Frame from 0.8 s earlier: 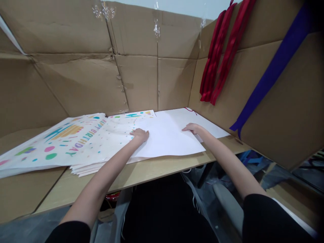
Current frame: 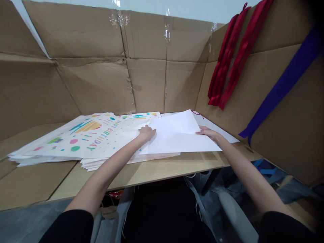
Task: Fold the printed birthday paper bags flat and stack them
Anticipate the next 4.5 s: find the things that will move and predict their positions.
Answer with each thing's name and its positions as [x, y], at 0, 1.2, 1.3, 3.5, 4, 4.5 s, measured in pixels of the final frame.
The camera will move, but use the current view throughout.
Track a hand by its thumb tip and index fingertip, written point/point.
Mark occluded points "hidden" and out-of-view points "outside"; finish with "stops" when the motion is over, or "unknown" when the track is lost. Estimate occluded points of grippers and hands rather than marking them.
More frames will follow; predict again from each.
printed birthday paper bag: [96, 136] [120, 136] [123, 135] hidden [137, 135] [136, 134]
white paper sheet: [175, 134] [172, 147] [174, 151] hidden hidden hidden
left hand: [156, 130]/[150, 131] [178, 132]/[173, 137] [178, 133]/[172, 138] unknown
right hand: [195, 135]/[191, 129] [180, 138]/[179, 135] [182, 139]/[180, 135] unknown

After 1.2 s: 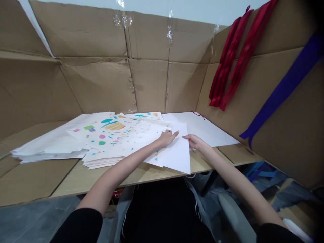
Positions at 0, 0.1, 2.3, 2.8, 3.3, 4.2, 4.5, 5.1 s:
printed birthday paper bag: [122, 135] [124, 135] hidden [139, 134] stops

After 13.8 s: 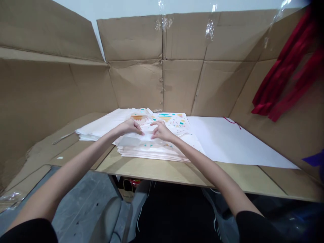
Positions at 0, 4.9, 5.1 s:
white paper sheet: [228, 140] [237, 142] [237, 143]
left hand: [145, 134]/[141, 133] [172, 126]/[167, 125] [173, 127]/[168, 127]
right hand: [151, 139]/[152, 137] [220, 169]/[211, 158] [221, 171]/[212, 159]

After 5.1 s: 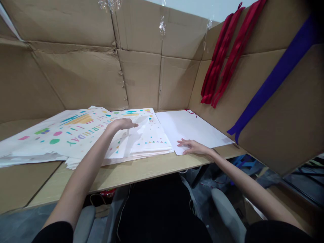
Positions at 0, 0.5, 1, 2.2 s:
right hand: [183, 155]/[177, 147] [180, 149]/[176, 144] [183, 141]/[181, 142] [183, 143]/[184, 144]

